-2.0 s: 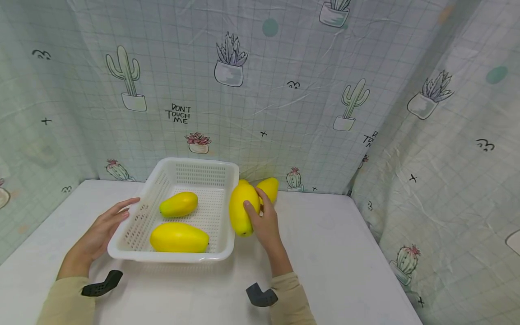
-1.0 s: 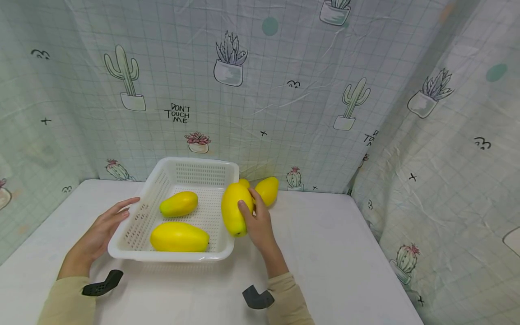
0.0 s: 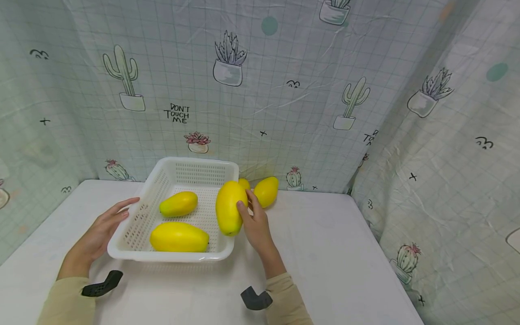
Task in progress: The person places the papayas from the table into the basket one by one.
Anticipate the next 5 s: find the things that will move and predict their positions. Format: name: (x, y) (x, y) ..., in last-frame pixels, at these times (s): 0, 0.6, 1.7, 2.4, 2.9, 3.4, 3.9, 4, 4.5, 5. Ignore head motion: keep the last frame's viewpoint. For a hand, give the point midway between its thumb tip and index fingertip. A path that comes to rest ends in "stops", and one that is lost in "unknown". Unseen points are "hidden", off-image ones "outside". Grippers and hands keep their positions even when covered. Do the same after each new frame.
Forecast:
large yellow papaya: (231, 208) (229, 209) (226, 209) (202, 219) stops
right hand: (240, 195) (239, 197) (235, 198) (233, 201) (238, 199) (249, 197) (254, 197) (255, 197) (260, 196) (259, 196)

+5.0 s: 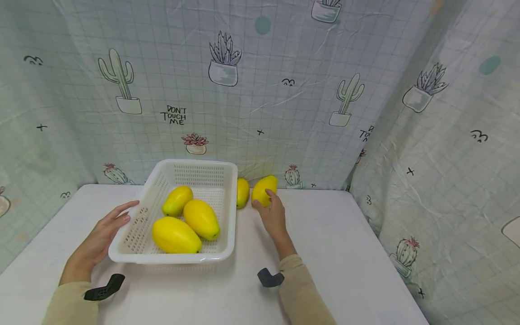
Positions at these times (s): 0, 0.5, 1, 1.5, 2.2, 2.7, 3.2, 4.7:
right hand: (258, 195) (260, 193) (261, 190) (262, 189) (261, 185) (260, 185) (258, 184) (260, 190)

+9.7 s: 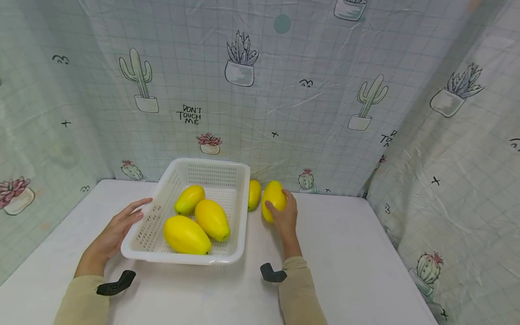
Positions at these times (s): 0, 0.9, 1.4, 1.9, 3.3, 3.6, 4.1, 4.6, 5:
tapered yellow papaya: (273, 201) (272, 199) (271, 198) (271, 197) (267, 195) (266, 194) (264, 194) stops
right hand: (273, 196) (272, 194) (272, 192) (272, 191) (269, 189) (269, 188) (268, 188) stops

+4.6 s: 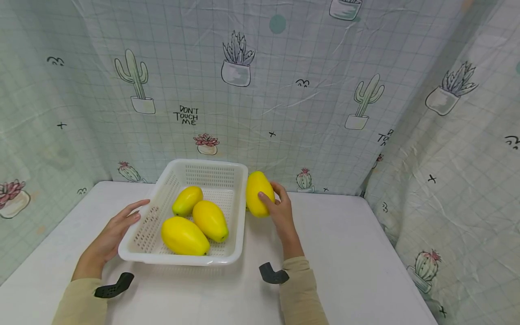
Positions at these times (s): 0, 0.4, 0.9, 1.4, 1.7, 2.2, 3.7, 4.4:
tapered yellow papaya: (260, 194) (258, 194) (257, 193) (257, 192) (255, 191) (253, 190) (244, 189) (234, 188)
right hand: (264, 188) (262, 187) (267, 186) (267, 186) (267, 186) (264, 186) (255, 187) (250, 189)

